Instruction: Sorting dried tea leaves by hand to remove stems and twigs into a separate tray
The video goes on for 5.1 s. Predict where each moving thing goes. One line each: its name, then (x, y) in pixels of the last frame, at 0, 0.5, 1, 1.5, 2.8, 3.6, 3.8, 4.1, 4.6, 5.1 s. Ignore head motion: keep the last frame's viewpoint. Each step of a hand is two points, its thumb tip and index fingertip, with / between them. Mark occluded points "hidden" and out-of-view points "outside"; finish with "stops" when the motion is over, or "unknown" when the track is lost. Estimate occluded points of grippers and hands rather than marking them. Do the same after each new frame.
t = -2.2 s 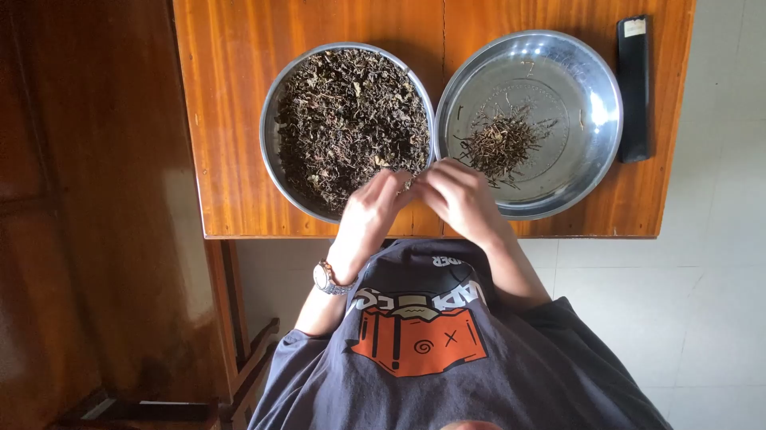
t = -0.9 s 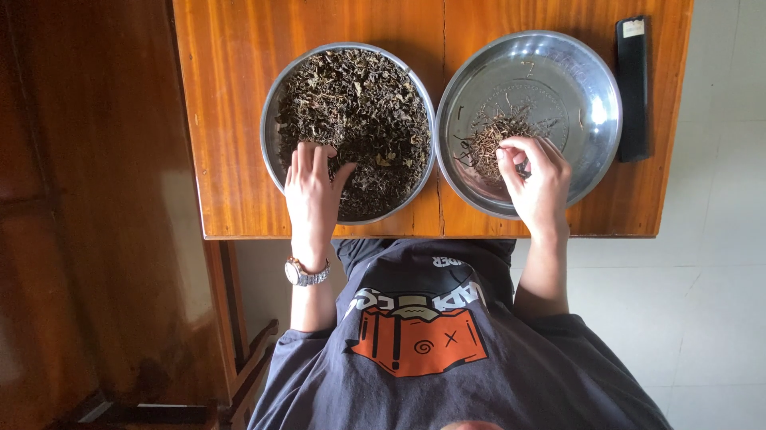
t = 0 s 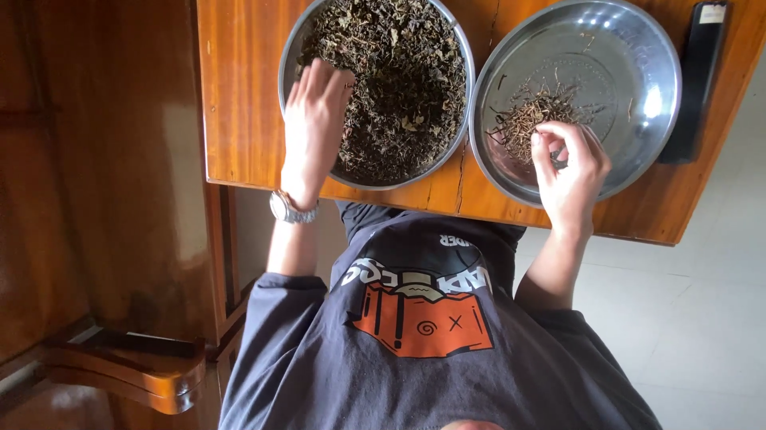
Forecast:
left hand: (345, 82)/(346, 80) (327, 50)/(359, 36) (335, 54)/(361, 37) (370, 97)/(374, 95) (380, 91)/(393, 44) (384, 93)/(380, 51) (377, 95)/(379, 63) (381, 85)/(379, 72) (362, 85)/(355, 56) (368, 55)/(369, 50)

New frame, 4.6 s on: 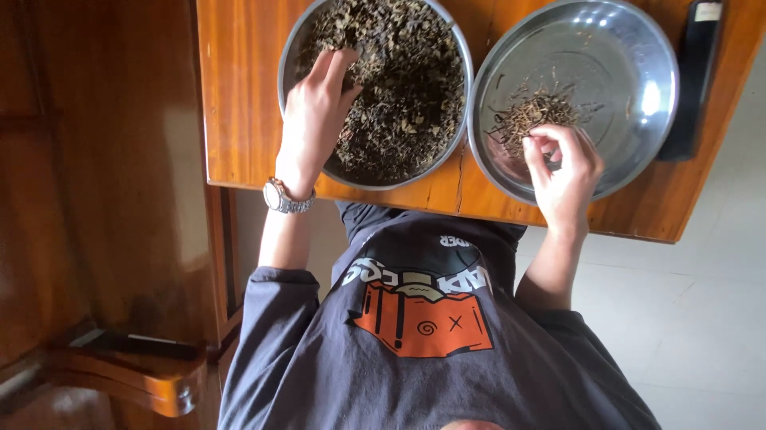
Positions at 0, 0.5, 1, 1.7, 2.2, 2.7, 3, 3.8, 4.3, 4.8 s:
dried tea stem with leaf: hidden hidden hidden (402, 117) (391, 116) (386, 103) (384, 103) (486, 133) (556, 154) (437, 146)
left hand: (360, 87)/(353, 58) (366, 58)/(367, 53) (362, 59)/(367, 62) (390, 128)/(396, 126) (391, 129)/(391, 127) (380, 109)/(376, 104) (379, 113)/(374, 94) (473, 137)/(477, 135) (549, 157)/(550, 153) (429, 152)/(430, 150)
right hand: (531, 135)/(535, 135) (533, 134)/(537, 134) (531, 135)/(536, 132) (400, 124)/(411, 111) (396, 119)/(400, 117) (392, 94)/(393, 102) (395, 90)/(399, 98) (492, 139)/(494, 137) (564, 158)/(565, 151) (444, 148)/(444, 143)

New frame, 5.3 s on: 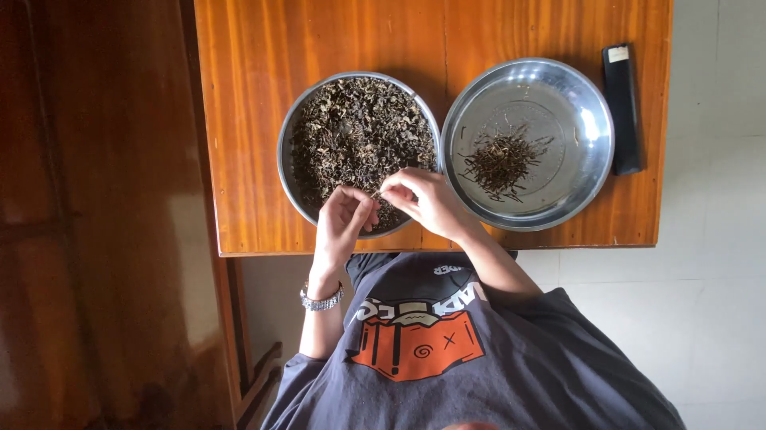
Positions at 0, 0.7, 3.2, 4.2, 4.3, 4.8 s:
dried tea stem with leaf: (375, 196) (416, 186) hidden hidden hidden hidden
left hand: (368, 203)/(369, 204) (388, 192)/(389, 191) (384, 193)/(381, 190) (342, 131)/(355, 119) stops
right hand: (387, 198)/(383, 189) (425, 188)/(422, 186) (375, 113)/(395, 113) (402, 133)/(394, 130) (405, 136)/(398, 132) (460, 159)/(459, 152)

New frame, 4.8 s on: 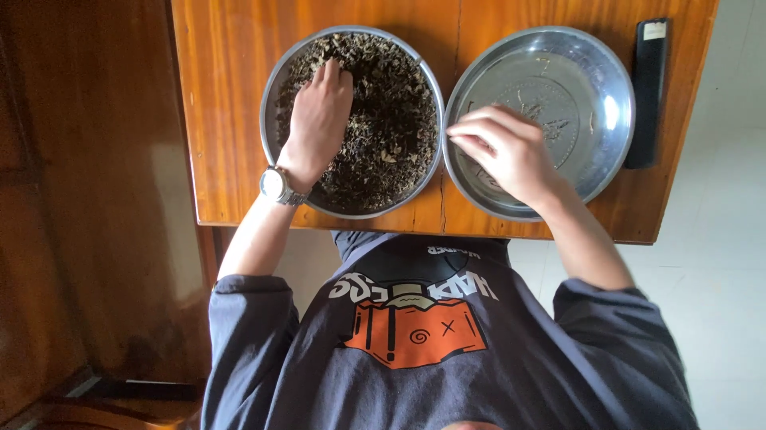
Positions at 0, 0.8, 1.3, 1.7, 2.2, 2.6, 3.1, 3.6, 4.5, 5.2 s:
dried tea stem with leaf: hidden hidden (359, 122) (371, 141) (366, 166) (373, 168) (377, 176) (387, 182) (442, 170) hidden
left hand: (334, 96)/(340, 85) (333, 104)/(346, 99) (355, 116)/(352, 119) (373, 141)/(363, 144) (371, 169)/(363, 168) (374, 173)/(372, 176) (376, 183)/(368, 183) (388, 186)/(386, 187) (434, 182)/(441, 176) (464, 178)/(494, 162)
right hand: (454, 140)/(454, 132) (521, 152)/(531, 151) (529, 146)/(528, 134) (444, 159)/(445, 147) (367, 167)/(368, 166) (372, 171)/(378, 173) (381, 168)/(382, 167) (387, 183)/(386, 183) (443, 169)/(441, 172) (532, 148)/(543, 154)

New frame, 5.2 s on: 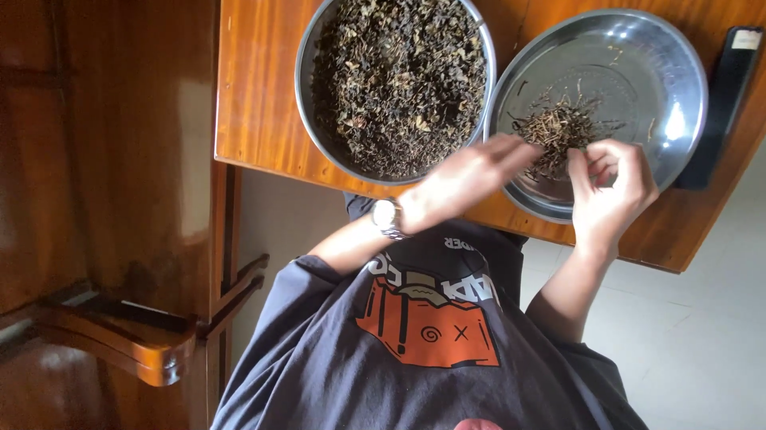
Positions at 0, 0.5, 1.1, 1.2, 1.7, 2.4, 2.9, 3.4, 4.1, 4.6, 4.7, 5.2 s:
small dried tea sprig: hidden hidden hidden hidden hidden (406, 109) (406, 119) (436, 116) hidden hidden hidden hidden
left hand: (500, 164)/(538, 151) (395, 115)/(385, 102) (377, 114)/(383, 111) (376, 113)/(383, 109) (386, 112)/(387, 110) (401, 116)/(402, 112) (400, 127)/(403, 121) (391, 120)/(391, 113) (396, 123)/(383, 106) (388, 111)/(370, 115) (391, 104)/(369, 114) (412, 88)/(407, 59)
right hand: (580, 145)/(592, 153) (484, 120)/(489, 114) (431, 91)/(426, 86) (429, 92)/(424, 86) (416, 100)/(410, 91) (414, 106)/(410, 98) (409, 118)/(410, 112) (444, 118)/(443, 113) (474, 176)/(491, 160) (486, 179)/(496, 177) (484, 182)/(499, 177) (483, 170)/(493, 167)

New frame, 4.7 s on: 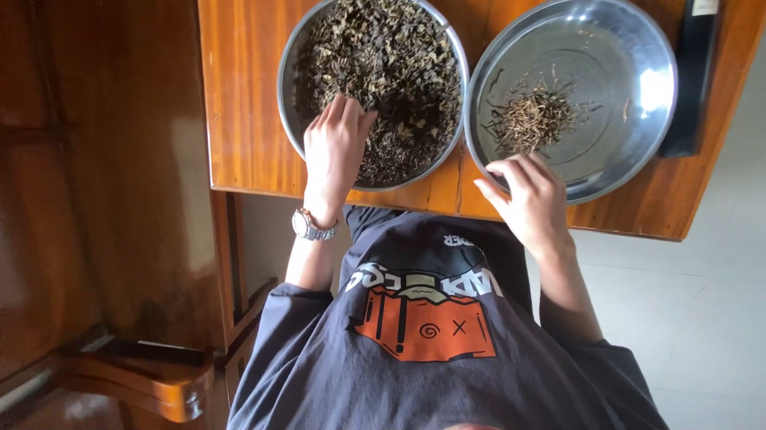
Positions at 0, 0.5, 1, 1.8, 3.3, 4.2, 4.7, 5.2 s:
left hand: (379, 114)/(359, 126) (398, 96)/(389, 69) (386, 85)/(377, 82) (406, 68)/(396, 54) (425, 165)/(425, 162) (382, 143)/(375, 123) (381, 129)/(369, 120) (382, 120)/(370, 119)
right hand: (480, 176)/(494, 170) (477, 165)/(486, 160) (476, 160)/(486, 159) (479, 160)/(487, 157) (438, 162)/(439, 160) (522, 135)/(533, 140) (523, 130)/(526, 133) (520, 132)/(523, 135)

